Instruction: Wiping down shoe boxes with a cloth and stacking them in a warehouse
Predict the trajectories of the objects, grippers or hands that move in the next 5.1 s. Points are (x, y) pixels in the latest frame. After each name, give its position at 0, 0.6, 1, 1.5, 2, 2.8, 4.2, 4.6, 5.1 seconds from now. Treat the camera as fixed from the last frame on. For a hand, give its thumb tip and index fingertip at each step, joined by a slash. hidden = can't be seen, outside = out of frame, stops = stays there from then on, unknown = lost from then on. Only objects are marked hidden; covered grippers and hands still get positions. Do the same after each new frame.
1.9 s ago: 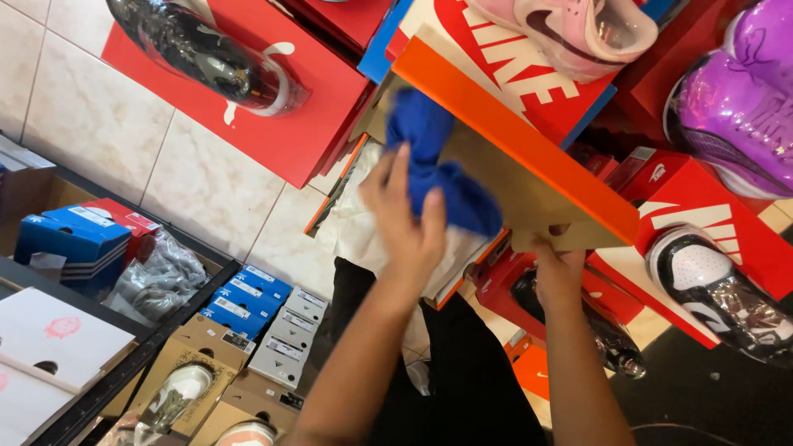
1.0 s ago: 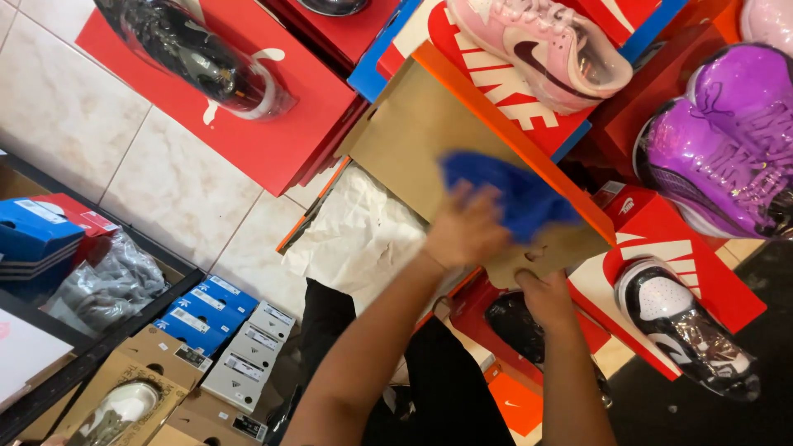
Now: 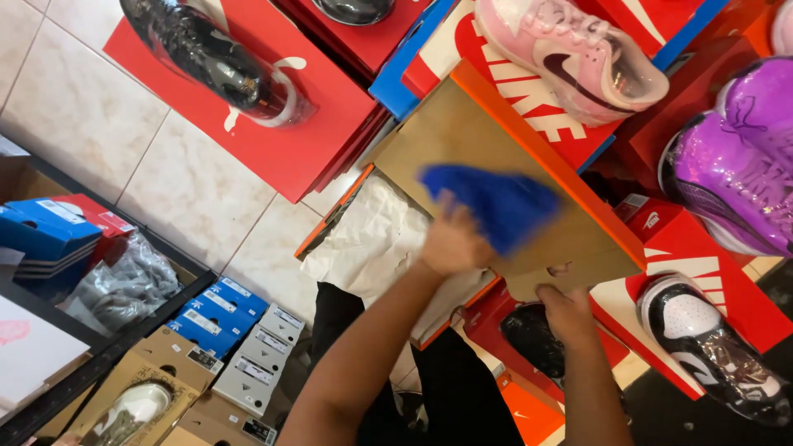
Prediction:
blue cloth: (496, 204) (429, 122) (491, 178) (297, 370) (333, 261) outside (518, 396) (516, 408) (522, 426)
orange Nike shoe box: (465, 217) (468, 211) (473, 209) (438, 269) (415, 252) outside (534, 426) (536, 429) (540, 433)
left hand: (489, 240)/(480, 245) (494, 175)/(477, 138) (472, 186)/(472, 195) (264, 293)/(301, 322) (362, 216)/(334, 190) outside (536, 404)/(534, 368) (542, 406)/(530, 385) (545, 422)/(533, 397)
right hand: (545, 279)/(542, 282) (541, 282)/(536, 264) (543, 280)/(546, 246) (521, 299)/(513, 276) (457, 271)/(496, 279) outside outside (518, 435)/(510, 430) (521, 438)/(514, 433)

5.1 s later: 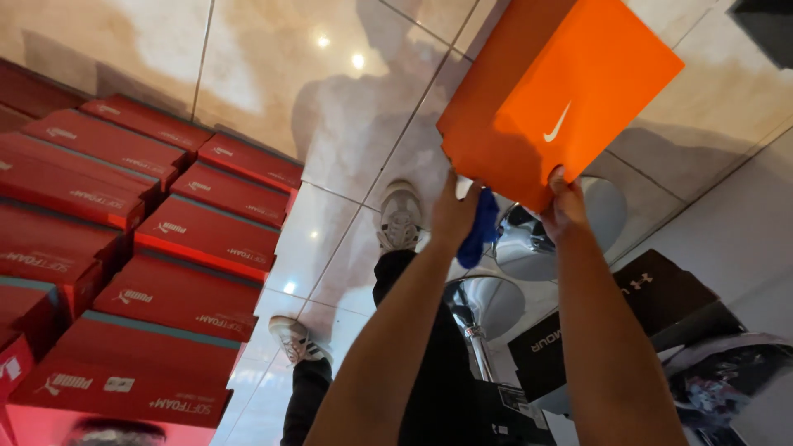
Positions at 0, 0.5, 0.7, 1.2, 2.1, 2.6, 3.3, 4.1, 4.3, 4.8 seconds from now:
blue cloth: (480, 228) (482, 220) (483, 215) (465, 285) outside outside outside outside outside outside
left hand: (480, 176)/(451, 163) (473, 174)/(452, 159) (474, 169)/(453, 155) (454, 237)/(452, 237) outside outside outside outside outside outside
right hand: (557, 161)/(555, 154) (565, 163)/(566, 161) (563, 162)/(564, 161) (557, 203)/(590, 198) outside outside outside outside outside outside

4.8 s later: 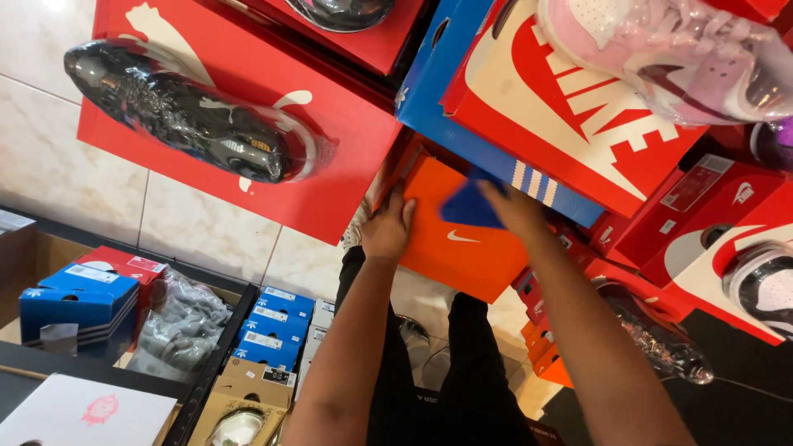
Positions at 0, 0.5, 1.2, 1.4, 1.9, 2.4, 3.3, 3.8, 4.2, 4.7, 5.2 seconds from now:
blue cloth: (475, 203) (437, 184) (482, 248) (446, 204) (453, 204) (470, 223) (494, 245) (479, 281) (414, 266) (453, 280) (431, 309)
orange Nike shoe box: (465, 229) (460, 235) (471, 223) (477, 221) (478, 222) (466, 225) (453, 219) (452, 219) (465, 218) (473, 220) (486, 213)
left hand: (411, 202)/(400, 188) (410, 204)/(398, 196) (403, 195)/(401, 177) (397, 189)/(397, 174) (403, 189)/(396, 181) (410, 197)/(390, 175) (394, 186)/(374, 183) (395, 186)/(376, 181) (409, 184)/(392, 173) (418, 187)/(399, 174) (429, 267)/(424, 229)
right hand: (468, 174)/(484, 177) (442, 151)/(457, 134) (442, 261)/(448, 228) (420, 220)/(432, 183) (422, 219)/(433, 186) (435, 230)/(457, 202) (517, 234)/(517, 229) (505, 276)/(490, 263) (466, 283)/(451, 249) (464, 267)/(451, 247) (455, 282)/(448, 266)

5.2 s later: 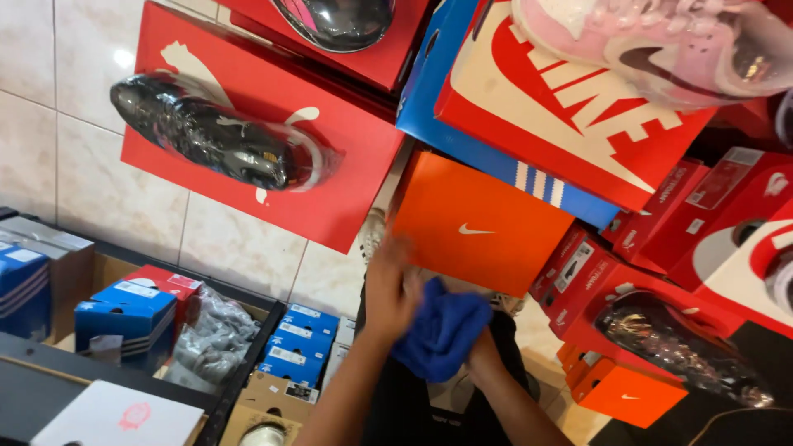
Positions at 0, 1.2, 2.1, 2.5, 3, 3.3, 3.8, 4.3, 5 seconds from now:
blue cloth: (440, 330) (401, 209) (482, 239) (435, 218) (433, 232) (513, 247) (526, 276) (540, 364) (459, 283)
orange Nike shoe box: (477, 227) (471, 236) (476, 229) (480, 224) (476, 234) (465, 235) (464, 267) (471, 293) (451, 273)
left hand: (421, 282)/(418, 244) (405, 178)/(387, 189) (401, 223)/(394, 201) (395, 235)/(397, 216) (389, 239)/(389, 218) (398, 231)/(391, 212) (395, 277)/(377, 252) (423, 282)/(411, 225) (486, 320)/(454, 263)
right hand: (463, 301)/(458, 285) (468, 290)/(509, 234) (475, 262)/(484, 226) (415, 229)/(415, 197) (411, 243)/(417, 217) (495, 242)/(529, 228) (534, 276)/(562, 260) (557, 389)/(595, 354) (495, 329)/(489, 285)

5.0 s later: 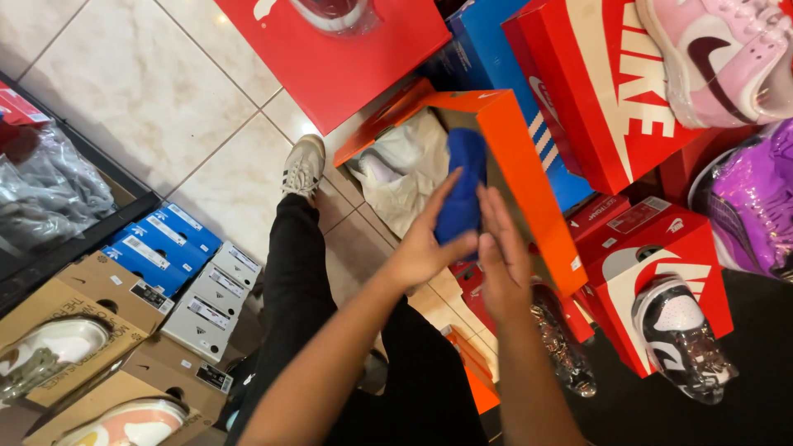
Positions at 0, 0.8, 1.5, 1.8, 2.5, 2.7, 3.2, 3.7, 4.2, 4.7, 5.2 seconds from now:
blue cloth: (462, 192) (506, 202) (482, 162) (508, 208) (465, 170) (513, 197) (506, 172) (409, 249) (363, 256) (380, 187) (341, 228)
orange Nike shoe box: (458, 180) (443, 185) (446, 187) (443, 190) (445, 192) (442, 191) (442, 191) (437, 183) (435, 187) (445, 172) (413, 215)
left hand: (475, 234)/(462, 174) (543, 220)/(539, 180) (523, 169)/(502, 128) (545, 237)/(547, 196) (495, 171)/(470, 133) (556, 227)/(552, 184) (552, 187)/(532, 139) (400, 260)/(403, 247) (362, 232)/(357, 209) (403, 187)/(403, 122) (383, 196)/(348, 180)
right hand: (489, 239)/(500, 196) (551, 248)/(567, 174) (552, 250)/(561, 174) (560, 244)/(566, 172) (553, 249)/(558, 174) (553, 250)/(559, 174) (552, 251)/(563, 173) (511, 269)/(528, 209) (449, 268)/(452, 241) (451, 221)/(489, 228) (444, 241)/(460, 240)

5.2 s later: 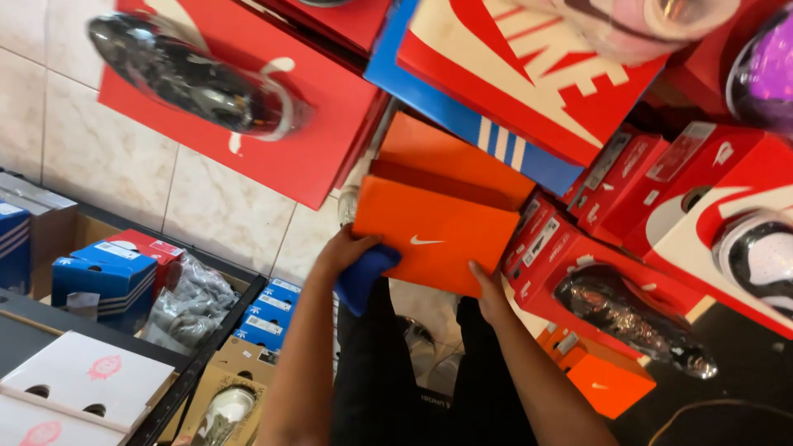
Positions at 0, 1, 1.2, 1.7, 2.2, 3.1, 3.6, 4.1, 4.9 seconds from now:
blue cloth: (363, 275) outside outside outside outside (601, 401) (604, 393) (605, 392) (586, 381)
orange Nike shoe box: (431, 235) outside outside outside outside (625, 418) (622, 416) (620, 413) (612, 408)
left hand: (385, 236)/(360, 229) outside/(548, 415) outside outside outside/(653, 414) (628, 410)/(612, 376) (627, 409)/(615, 373) (626, 409)/(615, 374) (609, 393)/(601, 365)
right hand: (460, 254)/(490, 241) outside outside outside outside (605, 428)/(591, 423) (599, 423)/(586, 412) (593, 418)/(585, 410) (591, 414)/(579, 414)

